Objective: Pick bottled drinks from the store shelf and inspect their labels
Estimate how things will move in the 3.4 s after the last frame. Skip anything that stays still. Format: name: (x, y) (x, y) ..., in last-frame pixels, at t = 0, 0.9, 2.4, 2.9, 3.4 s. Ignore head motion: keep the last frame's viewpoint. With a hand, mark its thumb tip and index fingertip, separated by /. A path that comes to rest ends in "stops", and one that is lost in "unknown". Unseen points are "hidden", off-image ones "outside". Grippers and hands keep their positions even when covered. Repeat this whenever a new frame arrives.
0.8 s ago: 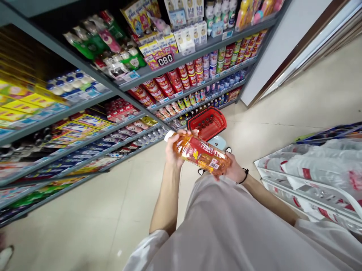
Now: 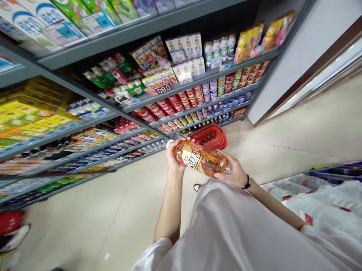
amber drink bottle with red label and white cap: (200, 158) (222, 142) (191, 146) (195, 143) (199, 142)
left hand: (178, 140)/(183, 140) (203, 129)/(206, 130) (183, 140)/(183, 141) (195, 144)/(194, 143) (200, 142)/(198, 143)
right hand: (215, 172)/(215, 152) (234, 158)/(231, 136) (202, 146)/(200, 147) (210, 156)/(210, 157) (220, 177)/(218, 178)

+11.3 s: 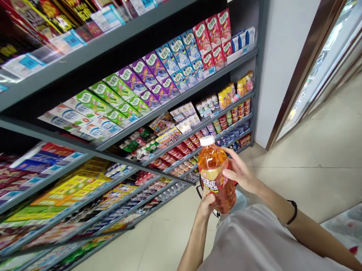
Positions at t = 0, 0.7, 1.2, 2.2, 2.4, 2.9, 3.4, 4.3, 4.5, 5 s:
amber drink bottle with red label and white cap: (217, 178) (214, 174) (216, 183) (218, 174) (219, 171) (219, 173) (219, 174) (214, 176) (211, 177) (186, 179)
left hand: (213, 196)/(220, 179) (206, 189)/(213, 177) (203, 192)/(221, 183) (225, 199)/(219, 176) (225, 192)/(214, 173) (223, 194)/(220, 179) (222, 193)/(219, 180) (214, 188)/(218, 185) (200, 179)/(200, 175) (176, 172)/(177, 165)
right hand: (222, 173)/(217, 149) (216, 169)/(218, 148) (211, 179)/(209, 154) (210, 171)/(213, 151) (211, 166)/(217, 148) (218, 162)/(215, 148) (217, 160)/(215, 148) (216, 173)/(212, 172) (214, 175)/(211, 172) (197, 179)/(185, 197)

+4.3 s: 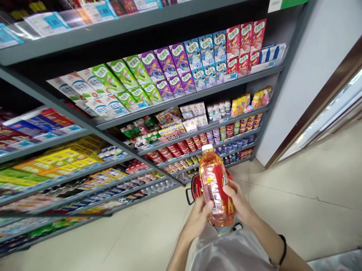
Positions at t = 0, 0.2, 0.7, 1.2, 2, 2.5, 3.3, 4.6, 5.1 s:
amber drink bottle with red label and white cap: (216, 187) (212, 188) (184, 183) (171, 178) (152, 176) (153, 175) (152, 170) (143, 181) (146, 181)
left hand: (214, 202)/(217, 199) (200, 188)/(199, 182) (176, 174)/(177, 165) (148, 168)/(164, 160) (135, 159)/(159, 157) (134, 163)/(158, 157) (131, 163)/(150, 156) (126, 178)/(137, 160) (130, 177)/(141, 162)
right hand: (221, 187)/(214, 182) (217, 187)/(212, 182) (197, 187)/(178, 203) (178, 197)/(185, 186) (151, 198)/(163, 184) (155, 200)/(165, 185) (159, 199)/(174, 172) (143, 212)/(157, 192) (146, 214)/(157, 197)

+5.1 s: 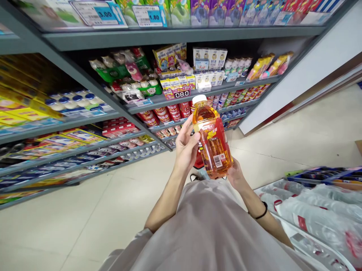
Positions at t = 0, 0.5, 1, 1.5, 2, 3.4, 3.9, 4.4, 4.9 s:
amber drink bottle with red label and white cap: (212, 139) (215, 141) (214, 140) (214, 139) (212, 138) (199, 143) (207, 143) (215, 143) (214, 137)
left hand: (199, 133)/(196, 116) (203, 137)/(200, 118) (220, 157)/(207, 117) (220, 155)/(208, 117) (219, 153)/(208, 121) (185, 135)/(204, 123) unknown
right hand: (227, 170)/(215, 156) (229, 173)/(217, 156) (227, 173)/(219, 155) (226, 170)/(218, 154) (222, 171)/(217, 153) (202, 177)/(216, 145) (228, 173)/(210, 157) (239, 156)/(224, 152) (232, 161)/(229, 140)

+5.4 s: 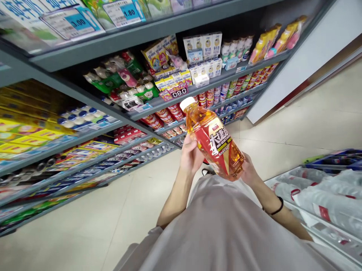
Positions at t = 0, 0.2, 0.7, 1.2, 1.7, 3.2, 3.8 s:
amber drink bottle with red label and white cap: (214, 142) (215, 140) (210, 138) (215, 142) (208, 147) (240, 139) (274, 131)
left hand: (197, 140)/(201, 129) (203, 145)/(201, 123) (203, 142)/(200, 126) (202, 146)/(196, 125) (201, 153)/(186, 122) (242, 142)/(234, 128) (282, 133)/(261, 110)
right hand: (241, 163)/(224, 152) (242, 159)/(219, 155) (224, 166)/(221, 148) (234, 167)/(220, 160) (231, 168)/(211, 171) (253, 169)/(246, 150) (284, 157)/(275, 144)

